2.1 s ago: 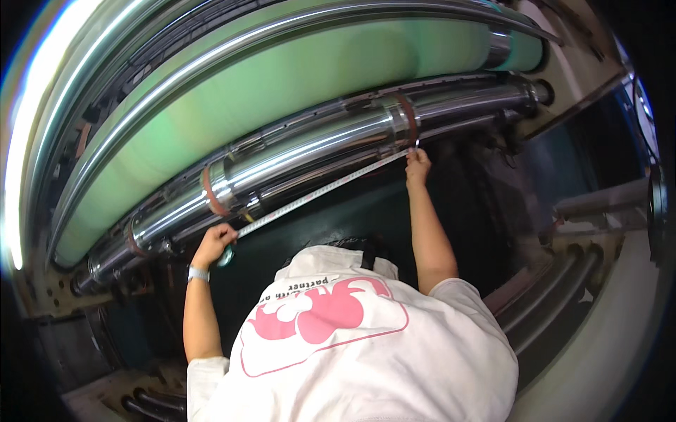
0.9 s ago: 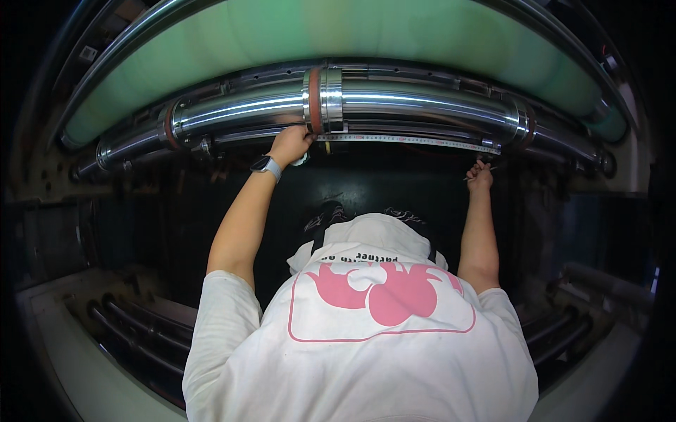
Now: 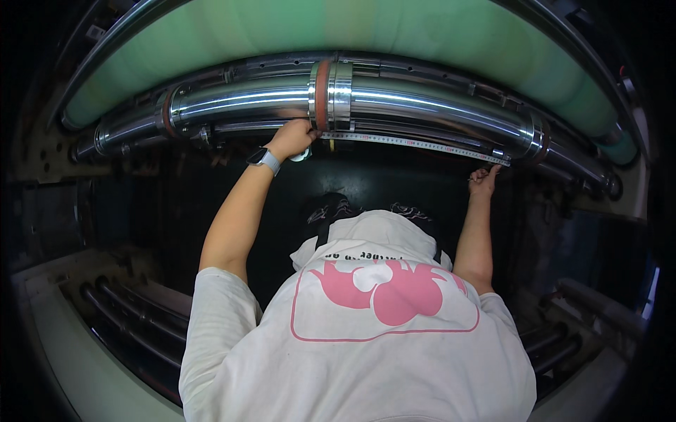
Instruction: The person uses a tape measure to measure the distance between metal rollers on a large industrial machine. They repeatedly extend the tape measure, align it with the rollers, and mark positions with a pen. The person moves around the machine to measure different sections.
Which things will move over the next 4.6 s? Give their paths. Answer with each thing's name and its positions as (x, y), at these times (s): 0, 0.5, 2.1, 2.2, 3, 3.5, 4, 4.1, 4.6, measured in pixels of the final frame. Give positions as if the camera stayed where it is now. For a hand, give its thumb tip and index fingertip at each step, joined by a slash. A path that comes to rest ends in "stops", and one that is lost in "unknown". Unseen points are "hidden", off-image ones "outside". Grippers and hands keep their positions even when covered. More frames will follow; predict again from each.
metal hex key: (477, 174) (479, 171) (493, 173) (493, 173) (496, 173) (496, 172) (497, 172) (497, 173) hidden
right hand: (500, 164)/(486, 170) (501, 165)/(487, 170) (512, 166)/(501, 165) stops

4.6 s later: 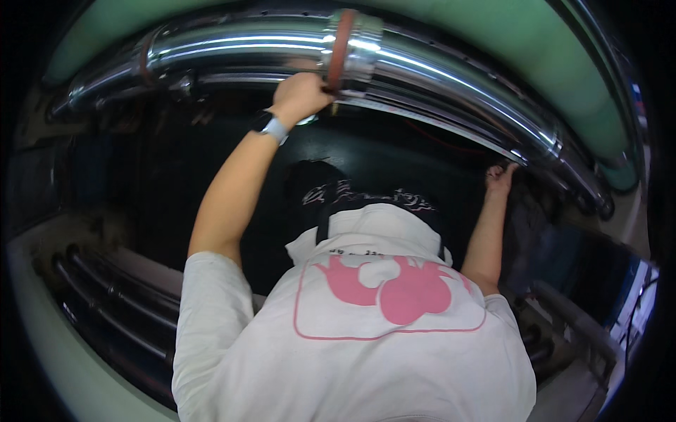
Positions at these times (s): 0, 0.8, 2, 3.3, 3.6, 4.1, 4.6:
right hand: (515, 160)/(504, 159) (519, 163)/(521, 164) (517, 164)/(502, 162) (519, 163)/(503, 162) (520, 166)/(502, 163) (524, 171)/(510, 168) (526, 170)/(514, 165)

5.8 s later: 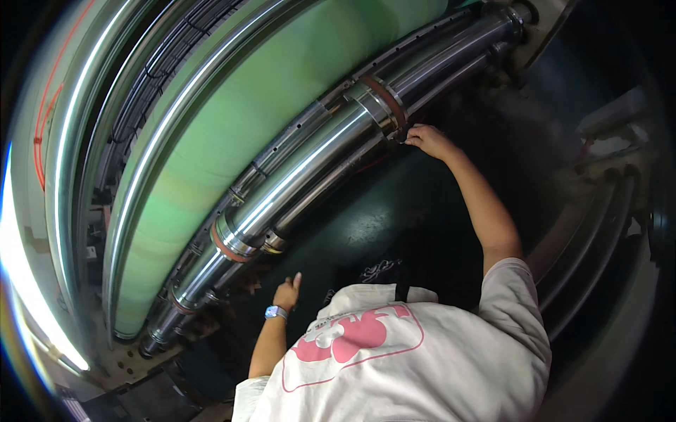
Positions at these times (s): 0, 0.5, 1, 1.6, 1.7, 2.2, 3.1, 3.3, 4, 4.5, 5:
green tape measure: hidden hidden hidden (307, 295) (303, 296) (297, 290) (370, 284) (357, 314) (327, 347) (272, 352) (237, 357)
metal hex key: (402, 142) (395, 139) (393, 138) (395, 145) (395, 143) (399, 147) (398, 183) (359, 235) (286, 283) (232, 295) (234, 297)
left hand: (298, 274)/(292, 282) (318, 281)/(309, 288) (315, 278)/(305, 285) (323, 274)/(315, 277) (320, 273)/(312, 276) (312, 268)/(304, 272) (360, 262)/(363, 269) (341, 299)/(349, 302) (306, 340)/(316, 341) (255, 338)/(264, 340) (228, 340)/(234, 344)
right hand: (408, 142)/(411, 140) (405, 134)/(406, 118) (404, 136)/(403, 114) (401, 145)/(409, 153) (402, 144)/(409, 152) (402, 148)/(403, 157) (400, 189)/(411, 190) (363, 238)/(365, 236) (287, 285)/(293, 280) (238, 296)/(240, 296) (239, 302)/(240, 300)

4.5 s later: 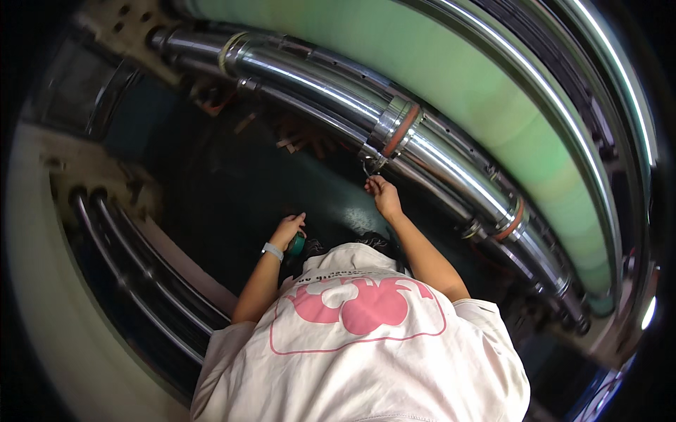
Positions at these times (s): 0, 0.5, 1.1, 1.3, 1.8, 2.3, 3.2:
green tape measure: (296, 244) (243, 189) (241, 194) (242, 199) (250, 207) (286, 200) (306, 148)
metal hex key: (367, 171) (363, 173) (362, 174) (363, 173) (368, 169) (365, 176) (486, 247)
left hand: (304, 213)/(304, 223) (265, 167)/(260, 177) (261, 173)/(256, 181) (262, 176)/(257, 184) (266, 181)/(262, 190) (322, 182)/(314, 183) (336, 153)/(330, 154)
right hand: (371, 183)/(369, 182) (363, 185)/(363, 183) (361, 177)/(360, 180) (364, 178)/(364, 185) (376, 175)/(386, 185) (362, 179)/(368, 186) (480, 239)/(478, 239)

